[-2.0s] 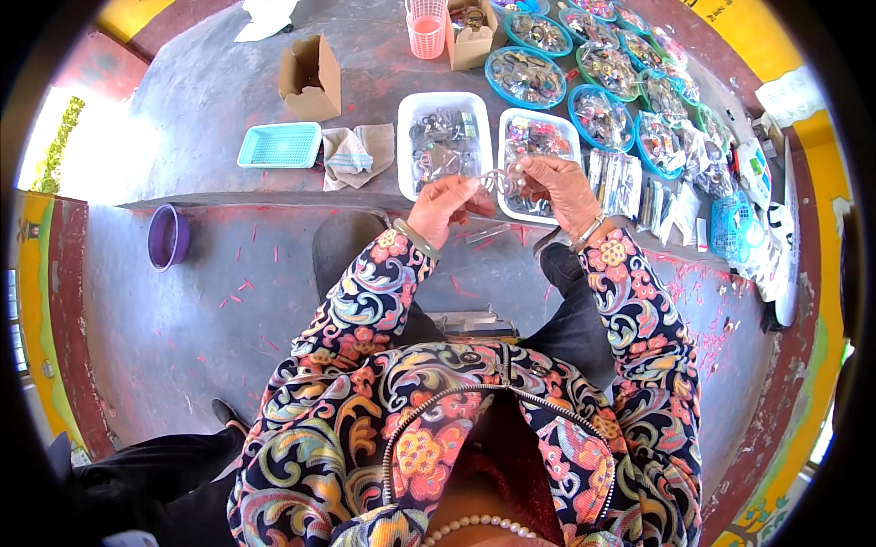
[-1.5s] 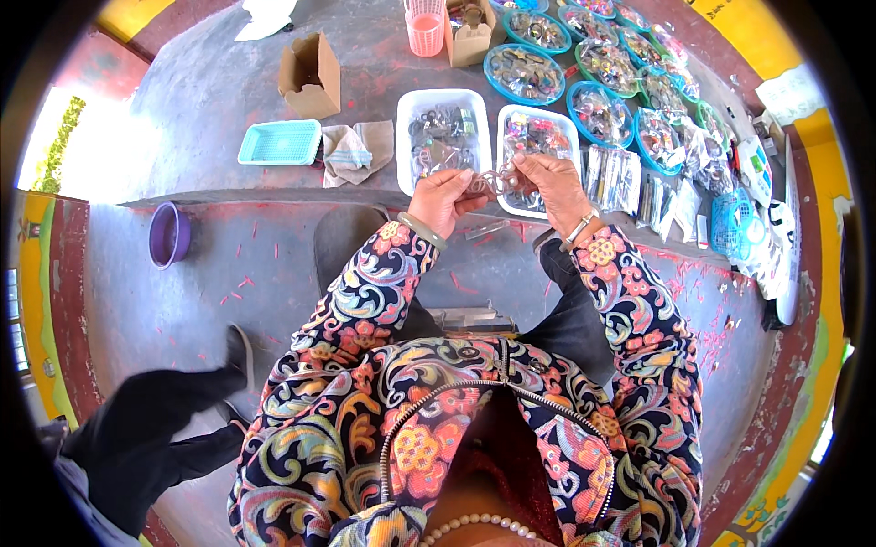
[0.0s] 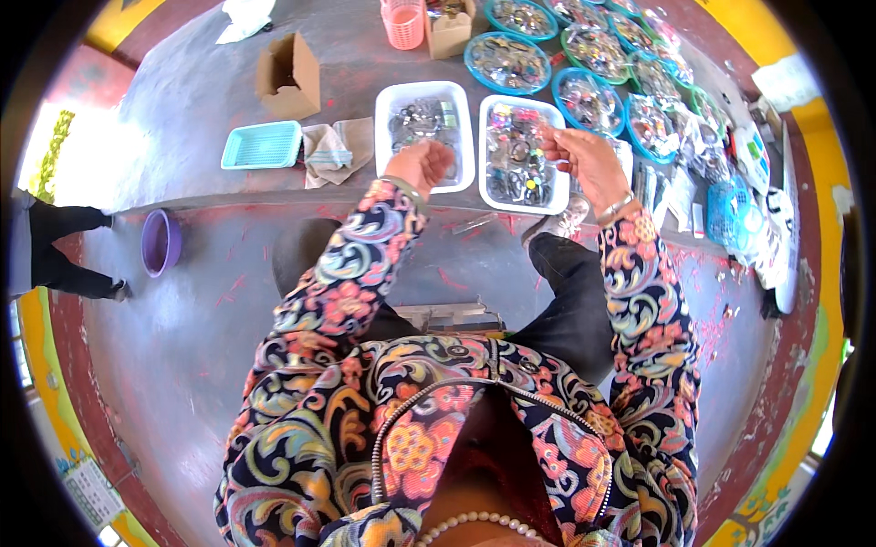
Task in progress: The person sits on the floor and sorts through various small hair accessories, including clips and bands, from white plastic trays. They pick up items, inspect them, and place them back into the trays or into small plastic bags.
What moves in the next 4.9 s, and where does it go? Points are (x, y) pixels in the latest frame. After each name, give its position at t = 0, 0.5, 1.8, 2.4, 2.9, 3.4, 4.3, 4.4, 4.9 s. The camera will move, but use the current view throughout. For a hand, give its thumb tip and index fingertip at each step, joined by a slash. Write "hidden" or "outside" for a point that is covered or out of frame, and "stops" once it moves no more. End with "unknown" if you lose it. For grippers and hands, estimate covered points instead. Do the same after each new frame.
black hair tie with yellow and teal flowers: (532, 189) (533, 190) (481, 184) (484, 187) (482, 176) (484, 186) (480, 164) (476, 165) (473, 166)
left hand: (428, 145)/(441, 149) (418, 147)/(427, 153) (462, 165)/(472, 165) (463, 164)/(472, 165) (470, 173)/(476, 169) (476, 183)/(480, 182) (478, 181)/(481, 178) (475, 179)/(479, 176) (464, 176)/(469, 178)
right hand: (562, 134)/(548, 139) (545, 191)/(552, 190) (495, 185)/(497, 183) (496, 178)/(496, 181) (494, 172)/(492, 171) (499, 167)/(494, 168) (511, 151)/(505, 153) (509, 155)/(502, 157) (509, 160)/(505, 164)

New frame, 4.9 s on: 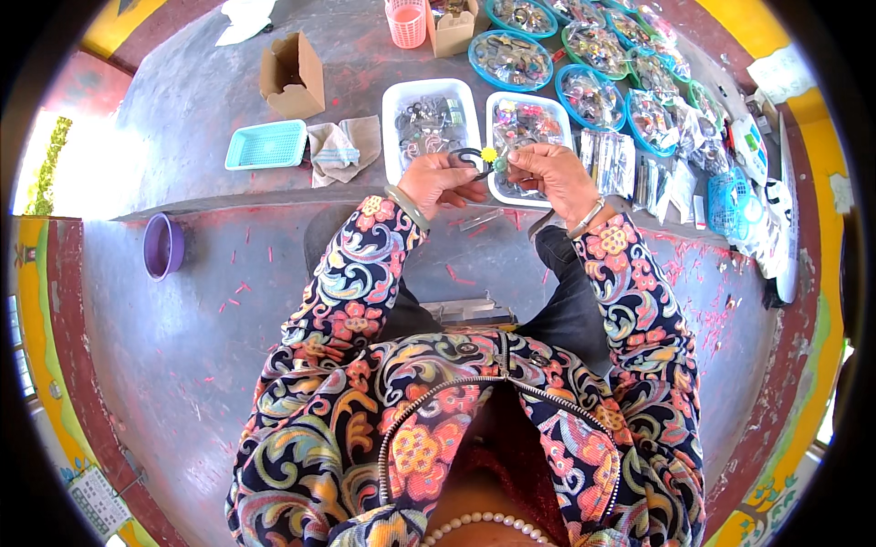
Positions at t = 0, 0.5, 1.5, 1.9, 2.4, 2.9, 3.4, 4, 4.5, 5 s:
black hair tie with yellow and teal flowers: (479, 161) (488, 166) (491, 199) (424, 164) (459, 154) (459, 154) (459, 154) (459, 154) hidden hidden
thin gray hair tie with purple bead: hidden hidden hidden hidden hidden hidden hidden hidden (545, 143) (497, 163)
left hand: (470, 171)/(475, 173) (480, 174)/(484, 177) (474, 196)/(478, 198) (413, 169)/(415, 171) (438, 164)/(438, 166) (444, 125)/(455, 135) (434, 145)/(436, 171) (454, 155)/(451, 182) (460, 156)/(461, 175) (473, 159)/(483, 158)
right hand: (514, 154)/(511, 158) (517, 146)/(513, 153) (512, 178)/(509, 183) (539, 151)/(529, 156) (547, 154)/(535, 161) (594, 122)/(581, 124) (552, 137)/(556, 142) (547, 157)/(551, 160) (573, 129)/(559, 133) (526, 159)/(513, 153)

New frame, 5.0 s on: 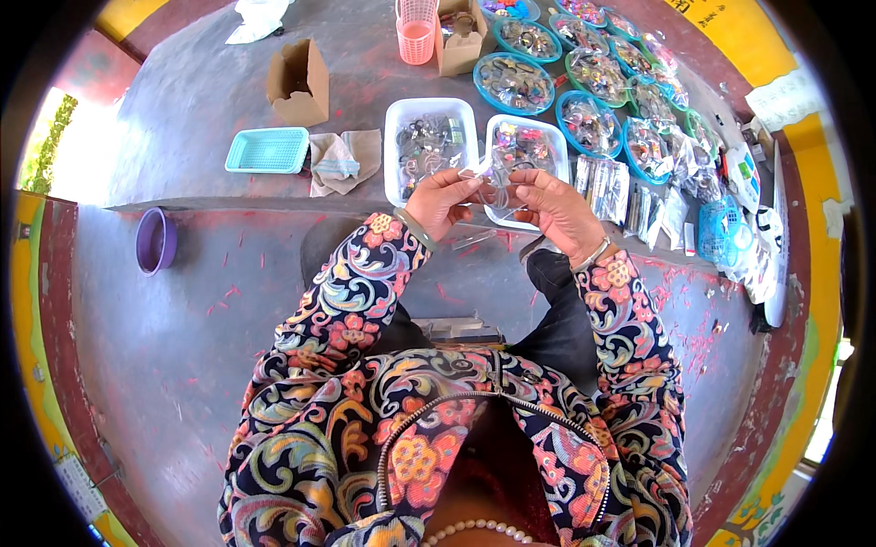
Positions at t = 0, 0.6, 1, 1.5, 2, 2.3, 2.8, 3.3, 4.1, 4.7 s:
thin gray hair tie with purple bead: (497, 189) (499, 198) (495, 197) (494, 202) (494, 205) (495, 205) (493, 203) (494, 199) (498, 202) (504, 219)
left hand: (474, 183)/(483, 182) (480, 189)/(487, 186) (479, 190)/(483, 188) (483, 199)/(486, 199) (486, 201)/(491, 203) (487, 200)/(493, 207) (486, 199)/(492, 205) (484, 197)/(488, 204) (487, 204)/(490, 207) (493, 214)/(497, 219)
right hand: (526, 187)/(513, 179) (513, 189)/(511, 192) (505, 194)/(504, 197) (507, 192)/(503, 196) (507, 194)/(504, 198) (510, 192)/(508, 195) (502, 197)/(501, 198) (506, 195)/(506, 197) (513, 186)/(508, 190) (504, 197)/(501, 197)

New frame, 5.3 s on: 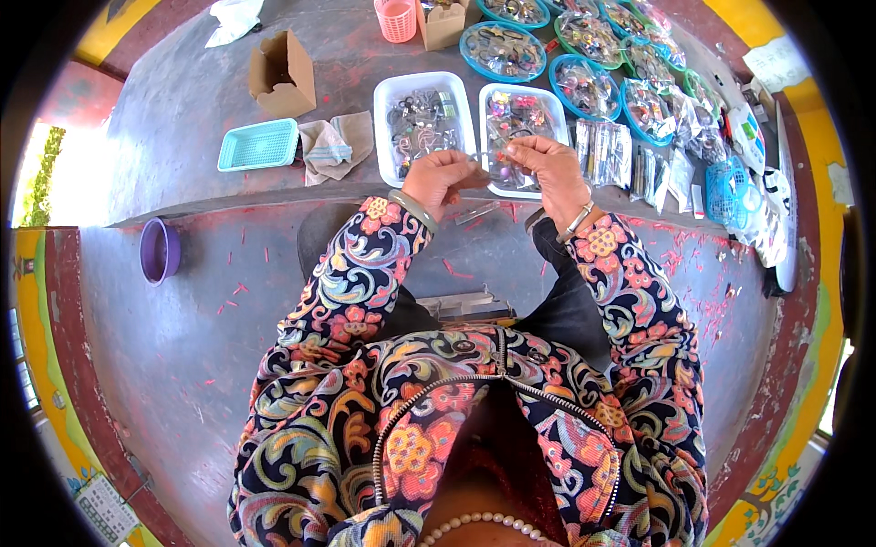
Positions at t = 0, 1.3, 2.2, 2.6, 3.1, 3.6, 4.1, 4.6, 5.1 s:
thin gray hair tie with purple bead: (490, 167) (491, 169) (488, 168) (414, 170) (394, 132) hidden hidden hidden hidden
black hair tie with gold bead: hidden hidden hidden hidden hidden hidden hidden (521, 142) (496, 126)
left hand: (472, 163)/(473, 166) (489, 183)/(488, 183) (475, 176)/(475, 177) (412, 162)/(412, 164) (387, 130)/(381, 133) (394, 129)/(397, 131) (440, 168)/(443, 195) (447, 171)/(448, 195) (450, 164)/(458, 179)
right hand: (512, 150)/(509, 149) (504, 152)/(498, 155) (513, 148)/(505, 147) (520, 159)/(507, 157) (526, 162)/(512, 162) (577, 125)/(563, 123) (535, 120)/(537, 130) (519, 149)/(516, 152) (515, 129)/(508, 136)

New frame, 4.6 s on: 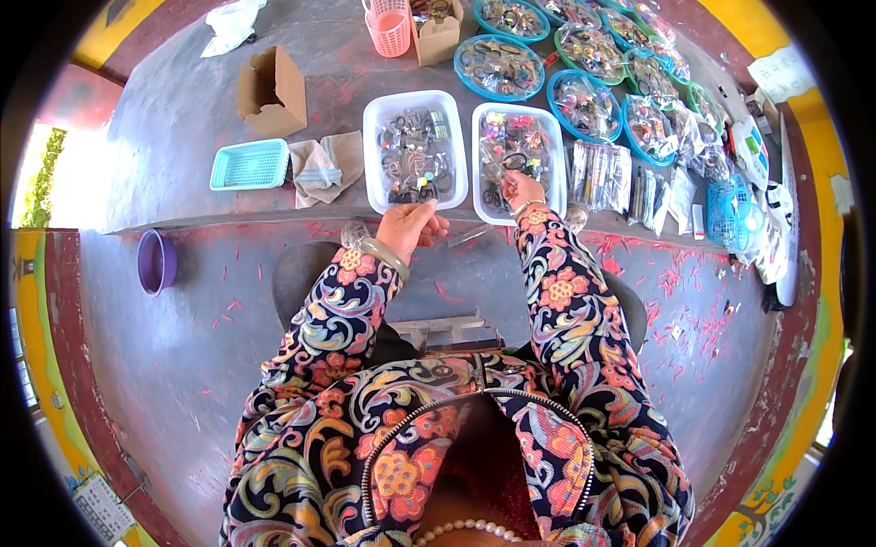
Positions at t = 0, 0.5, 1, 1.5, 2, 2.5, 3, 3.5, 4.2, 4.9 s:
black hair tie with gold bead: (515, 163) (485, 151) (452, 185) (466, 189) (463, 190) (469, 209) (479, 216) (485, 221) (467, 214) (440, 197)
left hand: (431, 201)/(432, 226) (434, 194)/(442, 209) (443, 207)/(443, 203) (451, 214)/(453, 211) (452, 215)/(454, 213) (460, 218)/(469, 220) (467, 221)/(473, 226) (470, 227)/(476, 230) (453, 204)/(463, 208) (420, 180)/(431, 188)
right hand: (512, 169)/(509, 172) (504, 155)/(497, 161) (484, 203)/(476, 207) (480, 208)/(479, 211) (479, 201)/(477, 206) (481, 193)/(476, 193) (480, 191)/(476, 193) (477, 191)/(474, 196) (480, 190)/(478, 198) (466, 204)/(467, 212)

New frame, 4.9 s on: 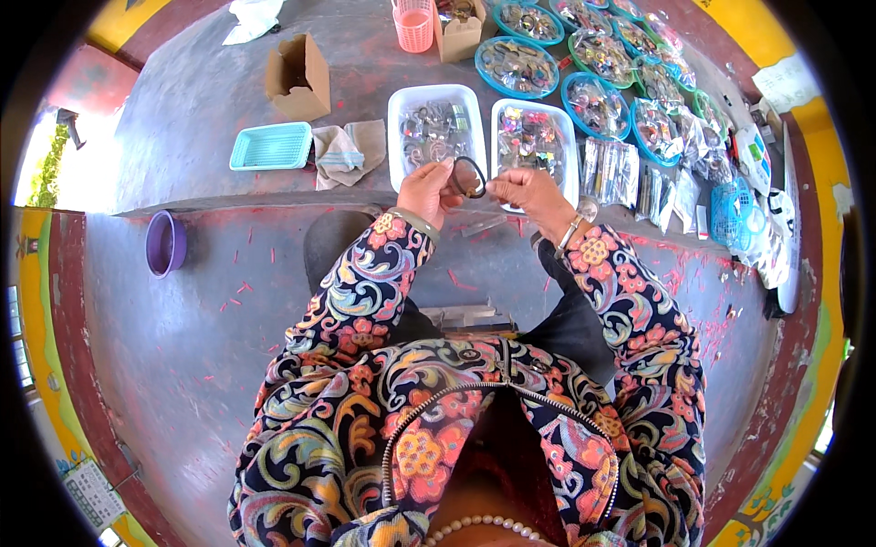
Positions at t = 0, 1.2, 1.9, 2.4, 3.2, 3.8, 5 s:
black hair tie with gold bead: (468, 178) (405, 174) hidden hidden hidden hidden hidden
dark hair tie with pale bead: hidden hidden hidden hidden hidden (516, 163) (497, 204)
left hand: (449, 161)/(460, 169) (396, 178)/(399, 179) (418, 163)/(429, 170) (430, 164)/(439, 169) (440, 164)/(446, 170) (474, 166)/(483, 168) (490, 196)/(489, 199)
right hand: (492, 184)/(492, 193) (516, 187)/(514, 194) (544, 160)/(540, 167) (549, 167)/(549, 167) (535, 187)/(536, 190) (530, 173)/(523, 177) (499, 185)/(498, 186)

